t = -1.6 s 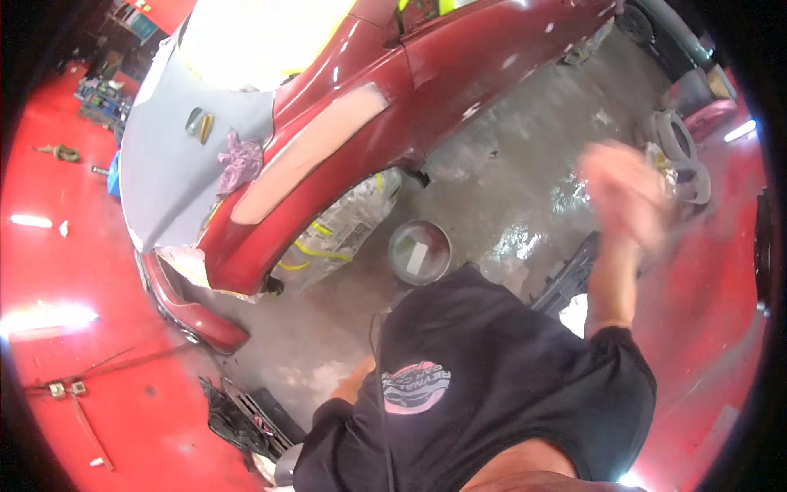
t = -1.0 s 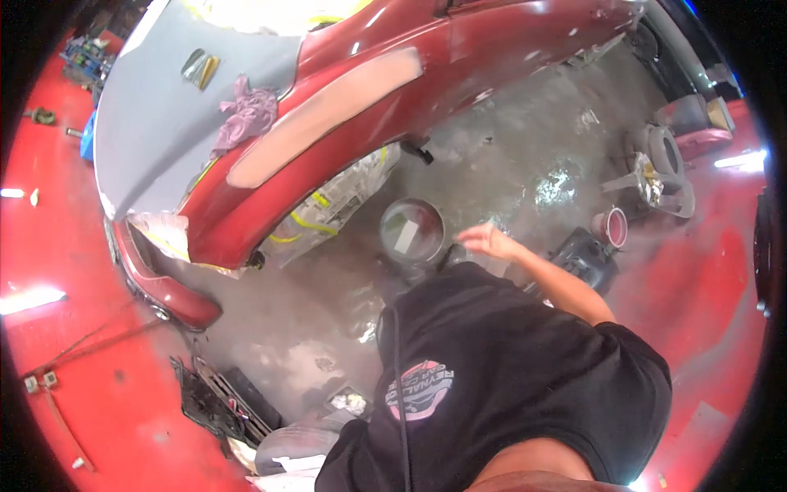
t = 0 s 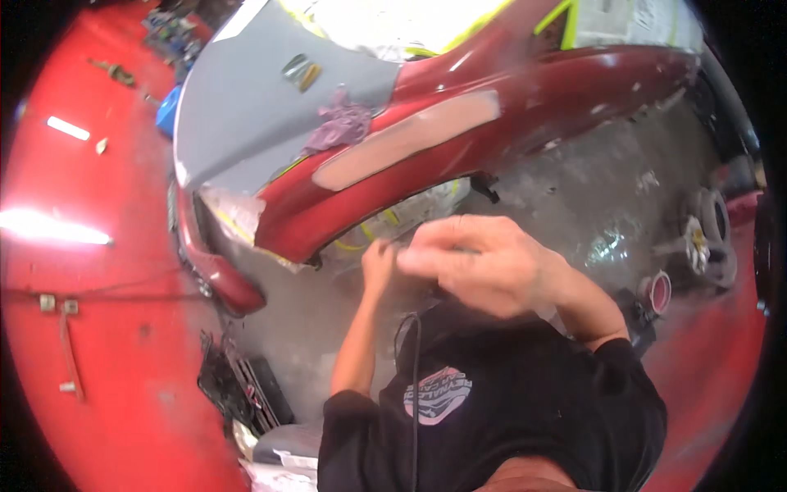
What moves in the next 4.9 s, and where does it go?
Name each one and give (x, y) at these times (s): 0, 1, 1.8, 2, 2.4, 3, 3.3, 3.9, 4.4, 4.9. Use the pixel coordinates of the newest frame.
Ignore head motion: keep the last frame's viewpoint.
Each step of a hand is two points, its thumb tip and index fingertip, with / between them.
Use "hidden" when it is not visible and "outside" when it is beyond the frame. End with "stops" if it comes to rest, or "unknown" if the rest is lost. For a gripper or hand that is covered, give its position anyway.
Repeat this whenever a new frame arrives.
purple cloth rag: (341, 125) (341, 125) (451, 277) (459, 270) (463, 272) (443, 124) (427, 62) (421, 78) (482, 37) (357, 55)
dark grey and yellow folded sandpaper: (301, 73) (388, 104) hidden hidden hidden (502, 282) (518, 264) (486, 207) (515, 177) (517, 31)
left hand: (388, 249)/(386, 244) (386, 148)/(385, 134) (457, 271)/(453, 273) (462, 273)/(460, 266) (453, 272)/(455, 265) (447, 132)/(442, 116) (432, 67)/(424, 57) (470, 68)/(462, 56) (485, 52)/(478, 38) (358, 62)/(362, 53)
right hand: (447, 277)/(403, 266) (418, 120)/(409, 114) (462, 294)/(468, 288) (468, 283)/(478, 273) (463, 284)/(463, 278) (506, 295)/(501, 280) (520, 281)/(516, 265) (499, 227)/(495, 218) (521, 193)/(520, 185) (538, 46)/(538, 39)

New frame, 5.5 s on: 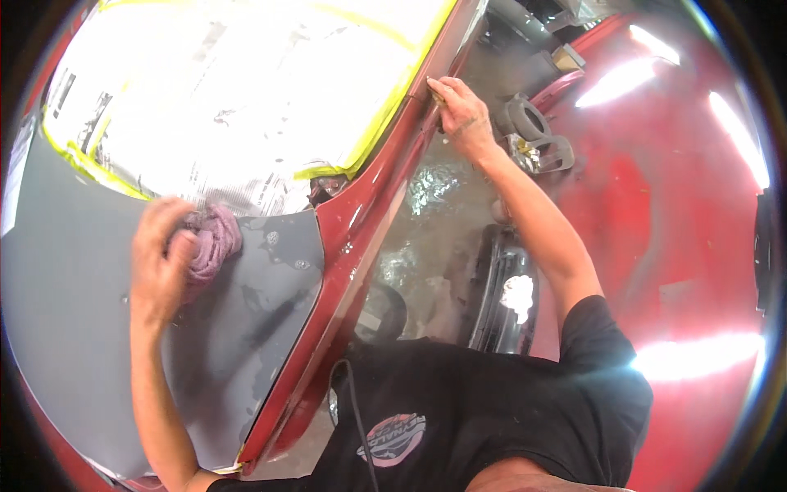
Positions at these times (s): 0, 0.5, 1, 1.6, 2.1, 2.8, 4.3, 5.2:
purple cloth rag: (209, 244) (198, 255) stops
dark grey and yellow folded sandpaper: (438, 95) (432, 53) hidden hidden hidden hidden (350, 163) (333, 163)
left hand: (192, 228)/(184, 205) (153, 188)/(147, 192) (151, 190)/(143, 194) (149, 191)/(143, 193) (151, 190)/(144, 190) (150, 194)/(142, 195) (154, 188)/(144, 188) (152, 187)/(143, 188)
right hand: (449, 100)/(435, 79) (452, 59)/(429, 54) (437, 74)/(419, 71) (439, 68)/(419, 64) (410, 119)/(391, 117) (375, 181)/(350, 174) (359, 160)/(341, 160) (333, 172)/(321, 155)

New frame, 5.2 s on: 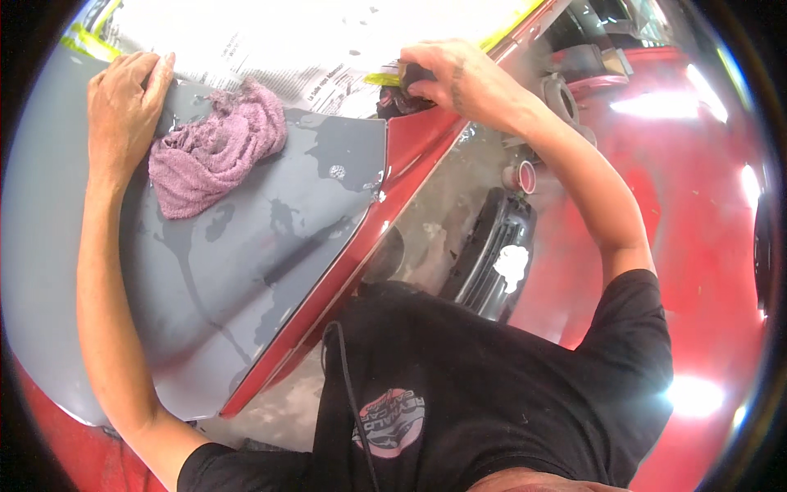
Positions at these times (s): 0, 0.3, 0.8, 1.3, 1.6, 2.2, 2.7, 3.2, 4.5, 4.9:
dark grey and yellow folded sandpaper: (416, 77) (389, 92) (388, 94) (389, 90) (433, 70) (395, 94) (395, 105) hidden (413, 141) (449, 123)
left hand: (167, 61)/(154, 64) (165, 60)/(151, 66) (161, 60)/(150, 61) (159, 62)/(152, 56) (164, 60)/(154, 59) (161, 65)/(149, 68) (165, 62)/(153, 67) (160, 70)/(148, 66) (150, 88)/(151, 77) (149, 99)/(153, 90)
right hand: (412, 87)/(404, 64) (396, 84)/(392, 73) (404, 82)/(392, 76) (406, 79)/(387, 71) (433, 82)/(423, 71) (406, 95)/(393, 80) (408, 102)/(403, 94) (459, 114)/(442, 107) (433, 142)/(399, 120) (454, 123)/(425, 105)

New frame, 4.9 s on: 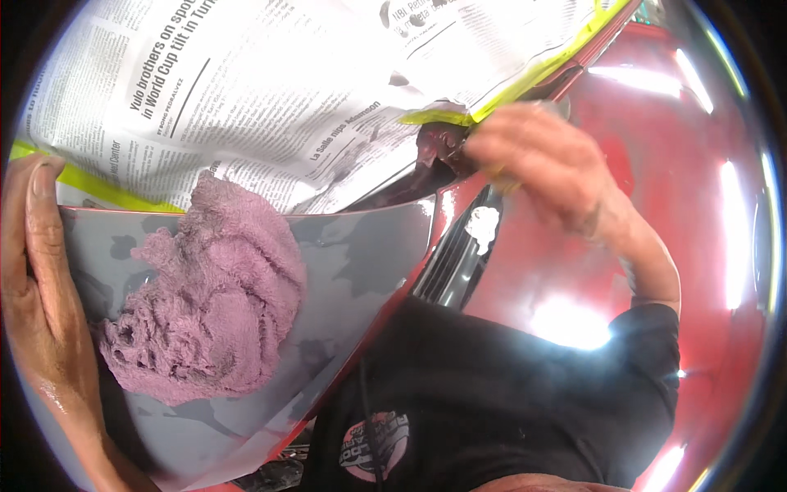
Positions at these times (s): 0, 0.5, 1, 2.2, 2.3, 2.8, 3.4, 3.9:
dark grey and yellow folded sandpaper: (499, 180) (484, 200) (505, 182) (493, 139) (487, 136) (455, 105) (473, 109) (458, 96)
left hand: (46, 206)/(49, 176) (57, 188)/(58, 181) (50, 200)/(53, 216) (36, 188)/(37, 195) (43, 168)/(44, 148) (40, 162)/(33, 144) unknown
right hand: (501, 173)/(473, 151) (491, 199)/(464, 170) (508, 184)/(479, 155) (495, 158)/(472, 134) (495, 139)/(482, 120) (467, 116)/(469, 100) (478, 110)/(476, 93) (454, 112)/(462, 93)

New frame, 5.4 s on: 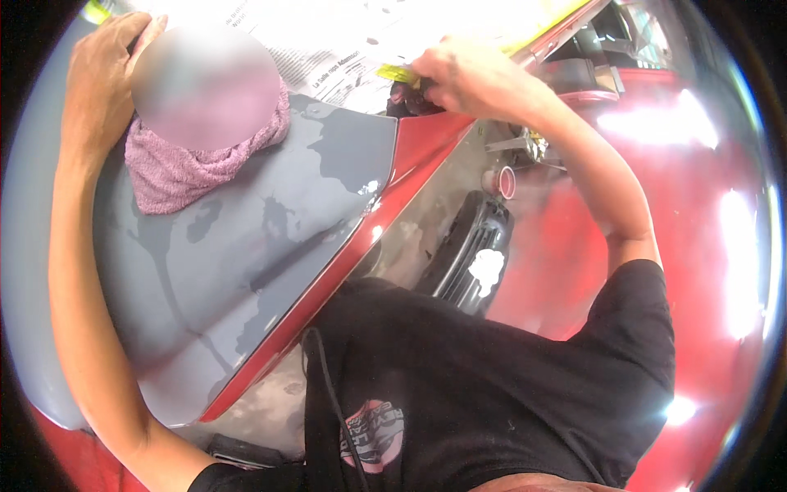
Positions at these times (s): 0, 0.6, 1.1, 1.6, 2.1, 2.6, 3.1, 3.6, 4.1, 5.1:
purple cloth rag: (204, 140) (204, 140) (204, 140) (204, 140) (204, 140) (204, 140) (172, 161) (229, 137) (273, 137) (235, 147)
dark grey and yellow folded sandpaper: (424, 82) (451, 101) (475, 119) (514, 69) (528, 84) (470, 208) (484, 174) hidden hidden (399, 102)
left hand: (155, 26)/(139, 30) (149, 36)/(139, 37) (125, 67)/(135, 45) (121, 70)/(127, 48) (141, 26)/(144, 13) (450, 180)/(444, 165) (342, 126)/(332, 85) (284, 182)/(289, 138) (296, 168)/(296, 143) (269, 178)/(275, 139)
right hand: (432, 89)/(423, 71) (458, 131)/(435, 113) (499, 120)/(478, 90) (508, 96)/(497, 61) (525, 95)/(526, 70) (521, 219)/(475, 171) (495, 176)/(487, 145) (353, 166)/(388, 121) (401, 110)/(439, 79) (401, 111)/(441, 78)

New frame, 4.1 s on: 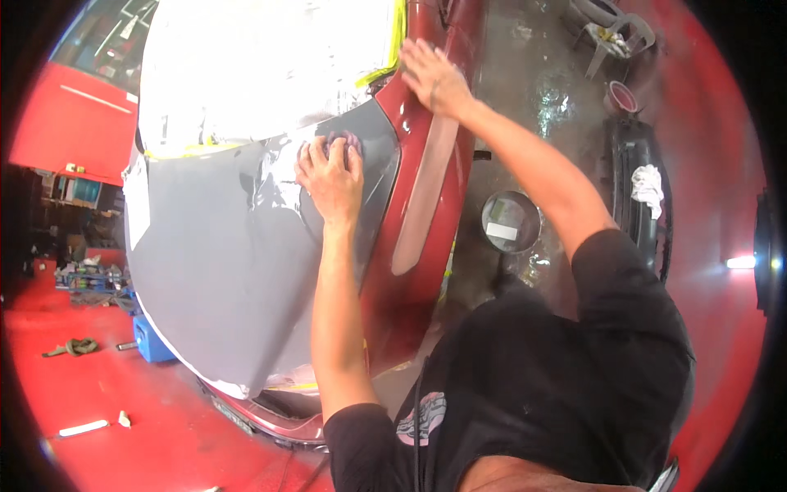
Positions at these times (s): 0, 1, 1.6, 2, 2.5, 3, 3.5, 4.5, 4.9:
purple cloth rag: (338, 149) (327, 164) (322, 166) (322, 169) (325, 160) (325, 160) (326, 158) (333, 156) (334, 150)
dark grey and yellow folded sandpaper: hidden (383, 93) (392, 106) (396, 97) (401, 33) (405, 88) (397, 100) (392, 129) (389, 125)
left hand: (350, 153)/(343, 143) (341, 164)/(332, 147) (336, 166)/(326, 149) (337, 168)/(327, 150) (341, 161)/(330, 145) (339, 161)/(328, 145) (339, 160)/(327, 144) (347, 157)/(334, 142) (347, 154)/(334, 142)
right hand: (399, 95)/(398, 64) (390, 95)/(390, 65) (385, 113)/(405, 78) (393, 98)/(411, 71) (393, 51)/(397, 20) (404, 80)/(402, 51) (398, 85)/(407, 68) (387, 141)/(375, 112) (393, 131)/(375, 109)

